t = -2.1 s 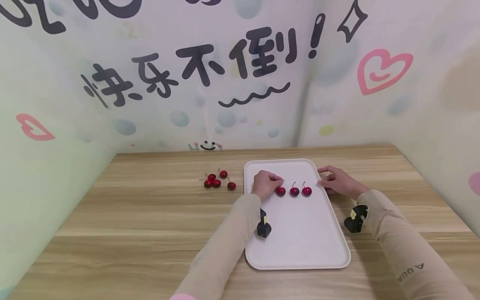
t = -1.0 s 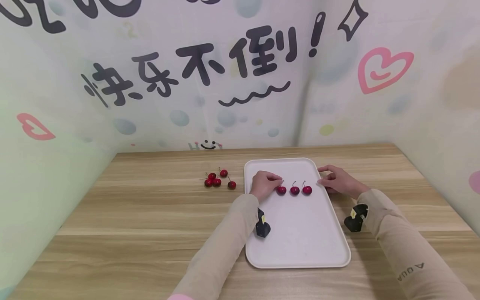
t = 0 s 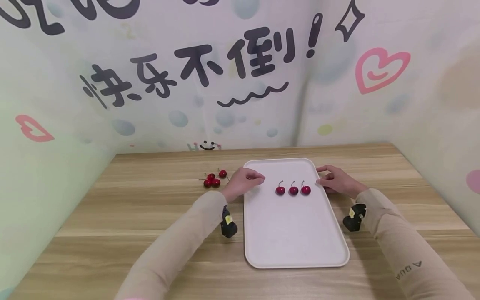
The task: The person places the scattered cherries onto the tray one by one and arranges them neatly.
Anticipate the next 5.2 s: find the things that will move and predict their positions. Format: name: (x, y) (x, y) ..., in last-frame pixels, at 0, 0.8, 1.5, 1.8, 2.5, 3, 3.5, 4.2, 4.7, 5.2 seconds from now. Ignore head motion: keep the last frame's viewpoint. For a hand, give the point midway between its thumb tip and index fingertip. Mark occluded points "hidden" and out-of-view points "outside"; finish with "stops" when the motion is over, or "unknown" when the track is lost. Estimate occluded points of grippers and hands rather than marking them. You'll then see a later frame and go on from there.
left hand: (263, 179) (226, 183) (212, 185) (210, 183) (207, 181) stops

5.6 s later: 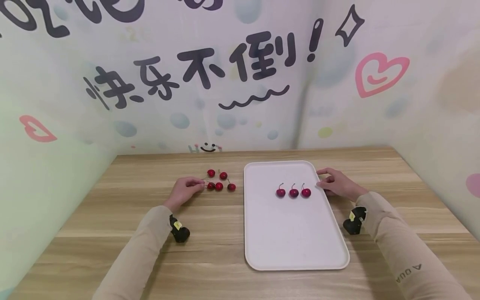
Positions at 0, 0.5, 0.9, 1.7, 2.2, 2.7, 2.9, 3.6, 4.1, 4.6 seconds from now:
red cherry with stem: (211, 186) (210, 187) (207, 189) (206, 190) (200, 193) (206, 193) (212, 194) (238, 194) (255, 189) (262, 188)
left hand: (204, 184) (202, 182) (203, 178) (204, 179) (201, 180) (208, 180) (215, 182) (244, 182) (258, 178) (266, 177)

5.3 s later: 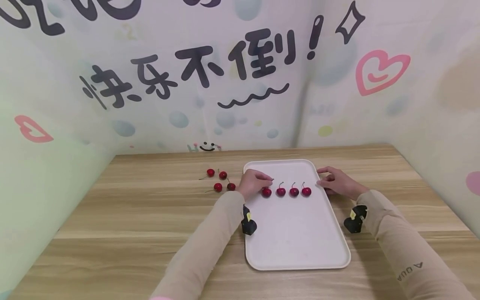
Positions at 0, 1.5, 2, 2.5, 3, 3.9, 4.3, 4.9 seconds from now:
left hand: (272, 181) (268, 182) (267, 183) (263, 179) (240, 171) (215, 186) (213, 190) (212, 192)

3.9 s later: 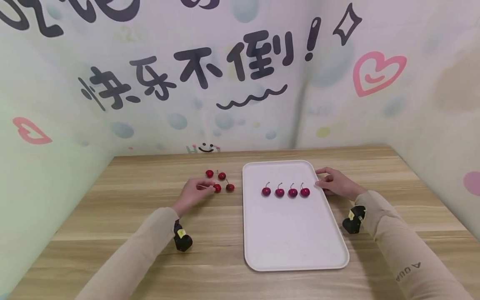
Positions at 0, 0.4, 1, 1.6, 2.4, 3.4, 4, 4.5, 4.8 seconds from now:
red cherry with stem: (217, 188) (217, 188) (216, 188) (213, 191) (216, 188) (247, 185) (276, 204) (302, 212) (310, 216)
left hand: (214, 187) (212, 191) (211, 193) (211, 185) (215, 181) (246, 179) (275, 195) (302, 201) (310, 205)

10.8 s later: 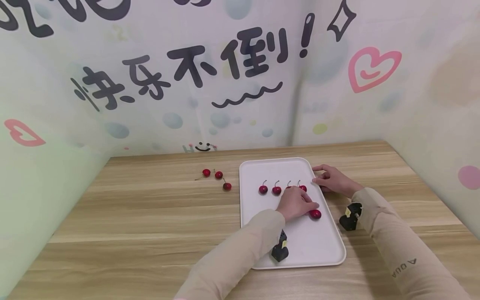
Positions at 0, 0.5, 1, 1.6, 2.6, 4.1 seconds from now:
left hand: (314, 205) (312, 206) (307, 206) (307, 207) (259, 191) (224, 182)

